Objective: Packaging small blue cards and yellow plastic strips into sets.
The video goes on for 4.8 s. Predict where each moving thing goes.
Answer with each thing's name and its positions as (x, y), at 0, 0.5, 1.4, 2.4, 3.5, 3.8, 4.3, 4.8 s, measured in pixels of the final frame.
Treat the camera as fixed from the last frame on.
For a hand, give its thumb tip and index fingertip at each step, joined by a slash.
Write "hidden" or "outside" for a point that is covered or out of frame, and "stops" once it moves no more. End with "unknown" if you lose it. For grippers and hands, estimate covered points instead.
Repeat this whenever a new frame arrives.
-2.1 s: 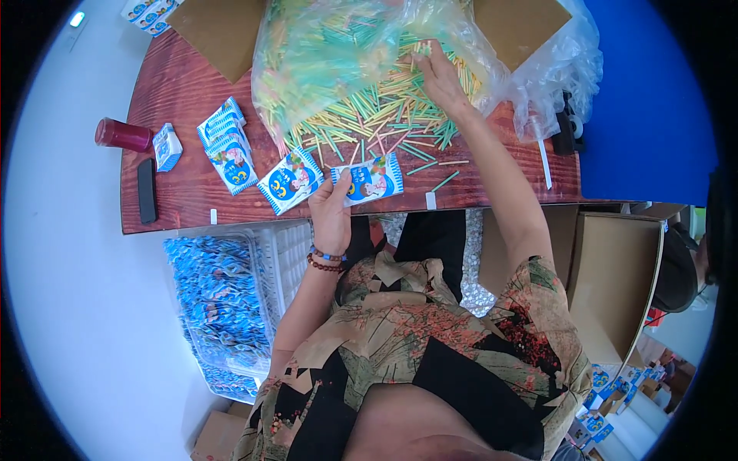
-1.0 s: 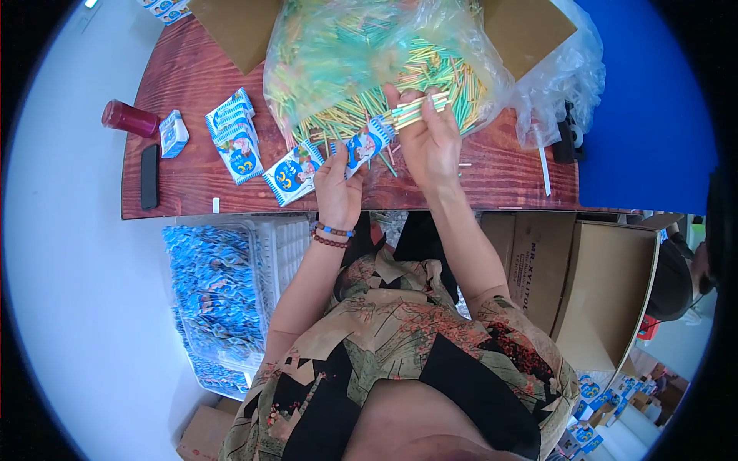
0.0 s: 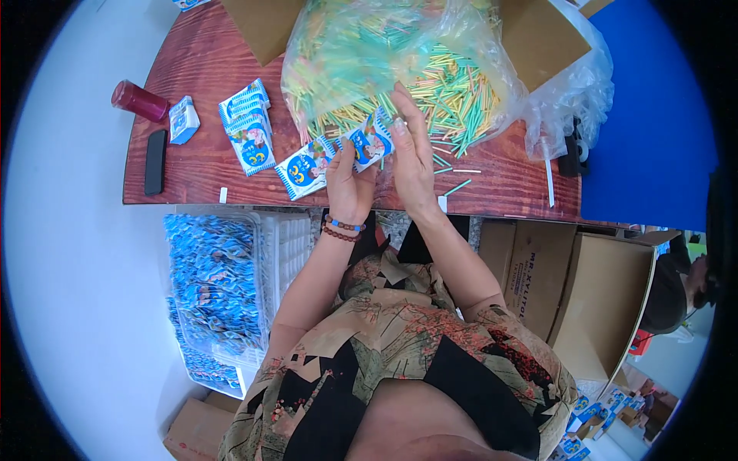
blue and white printed packet: (370, 141) (334, 119) (252, 162) stops
blue and white printed packet: (306, 168) (306, 168) (324, 168) (323, 154) (351, 143) (356, 150) (367, 153) (381, 178)
left hand: (345, 140)/(357, 131) (304, 138)/(318, 117) (304, 171)/(284, 162) (302, 155)/(296, 151) (343, 141)/(343, 134) (337, 143)/(347, 139) (347, 143)/(358, 138) (363, 166)/(376, 166)
right hand: (394, 124)/(392, 98) (339, 129)/(337, 117) (282, 124)/(287, 116) (330, 129)/(330, 125) (373, 136)/(376, 141) (389, 142)/(387, 147) (390, 184)/(387, 159) (431, 102)/(431, 90)

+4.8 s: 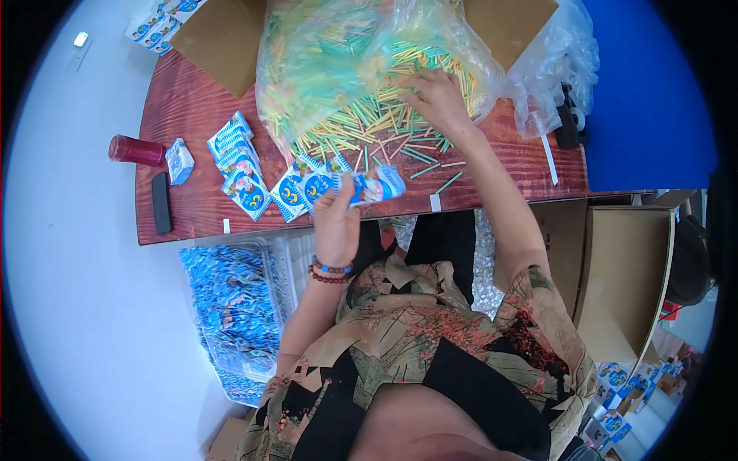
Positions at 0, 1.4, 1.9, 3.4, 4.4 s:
blue and white printed packet: (369, 187) (376, 196) (358, 184) (349, 169) (389, 167)
bunch of pastel plastic straws: (411, 88) (417, 64) (388, 144) (368, 158) (408, 155)
left hand: (343, 180)/(357, 178) (356, 193)/(360, 189) (333, 188)/(339, 184) (327, 172)/(344, 158) (368, 169)/(382, 170)
right hand: (403, 100)/(401, 88) (414, 75)/(409, 64) (382, 147)/(380, 146) (385, 155)/(378, 123) (448, 180)/(445, 173)

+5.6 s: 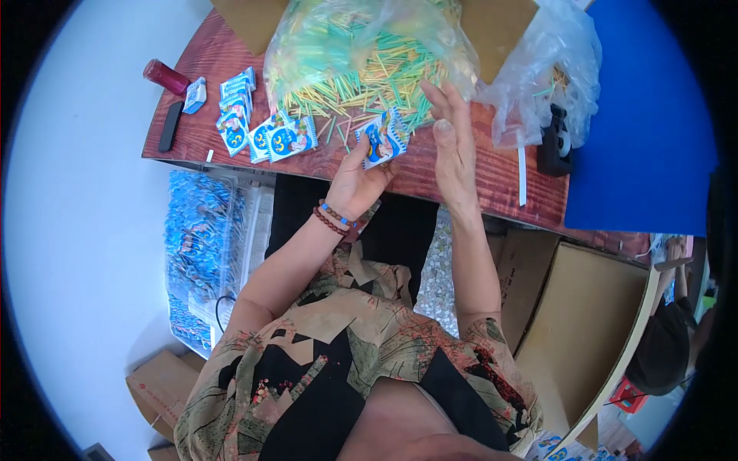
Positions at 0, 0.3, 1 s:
blue and white printed packet: (382, 138) (380, 124) (240, 123)
left hand: (365, 134)/(384, 128) (347, 136)/(364, 128) (234, 143)/(214, 140)
right hand: (408, 131)/(424, 89) (388, 131)/(391, 121) (246, 119)/(249, 113)

